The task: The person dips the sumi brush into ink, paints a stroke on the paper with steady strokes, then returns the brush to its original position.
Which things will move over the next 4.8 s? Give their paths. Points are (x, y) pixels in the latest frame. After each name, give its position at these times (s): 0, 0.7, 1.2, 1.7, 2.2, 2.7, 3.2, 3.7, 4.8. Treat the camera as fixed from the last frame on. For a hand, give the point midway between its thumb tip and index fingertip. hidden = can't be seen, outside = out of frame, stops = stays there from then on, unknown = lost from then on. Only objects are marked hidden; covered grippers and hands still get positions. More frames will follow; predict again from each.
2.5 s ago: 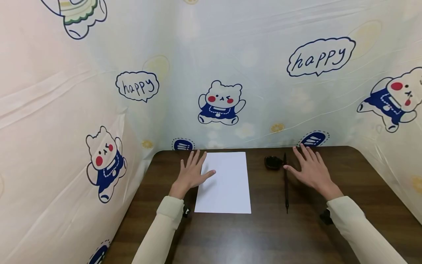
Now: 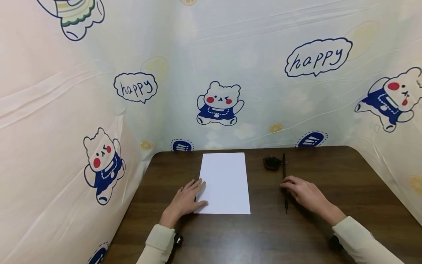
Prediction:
dark sumi brush: (286, 183) (286, 183) (285, 183) (284, 183) (283, 184) (282, 183) (285, 176) (289, 166) (287, 156)
right hand: (280, 189) (279, 191) (279, 192) (278, 190) (277, 189) (277, 184) (278, 178) (282, 169) (282, 156)

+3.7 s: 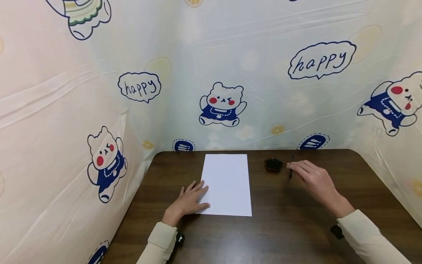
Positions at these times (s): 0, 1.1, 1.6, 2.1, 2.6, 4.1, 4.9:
dark sumi brush: (291, 167) (289, 158) (288, 157) (288, 157) (289, 156) (291, 157) (296, 157)
right hand: (284, 170) (284, 158) (282, 158) (280, 159) (282, 157) (285, 157) (293, 155)

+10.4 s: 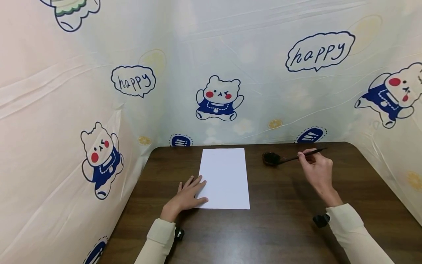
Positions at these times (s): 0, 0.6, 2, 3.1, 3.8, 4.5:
dark sumi brush: (300, 157) (301, 157) (303, 153) (288, 147) (278, 146) (265, 145)
right hand: (296, 154) (298, 154) (299, 150) (283, 145) (272, 144) (259, 142)

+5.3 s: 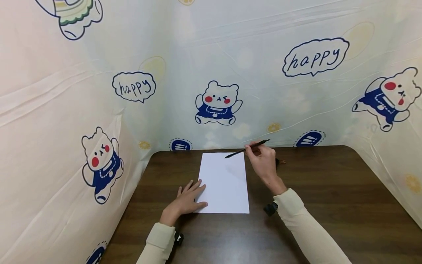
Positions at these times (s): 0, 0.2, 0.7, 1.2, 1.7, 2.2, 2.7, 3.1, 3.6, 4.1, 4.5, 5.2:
dark sumi brush: (247, 149) (244, 150) (235, 151) (228, 153) (223, 155) (222, 157) (220, 159) (221, 161) (221, 162) (224, 162) (227, 162) (232, 162)
right hand: (241, 146) (237, 147) (227, 149) (221, 150) (217, 152) (215, 154) (214, 156) (214, 158) (213, 160) (217, 160) (220, 160) (225, 160)

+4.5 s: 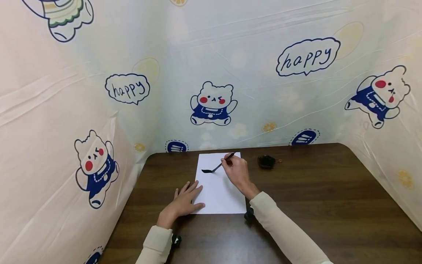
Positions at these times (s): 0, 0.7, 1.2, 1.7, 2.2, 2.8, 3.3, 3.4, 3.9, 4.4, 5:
dark sumi brush: (223, 162) (228, 162) (231, 162) (234, 162) (237, 162) (243, 161) (249, 161) (250, 161) (252, 161) stops
right hand: (216, 160) (221, 160) (224, 159) (227, 159) (231, 159) (237, 158) (242, 159) (243, 159) (246, 158) stops

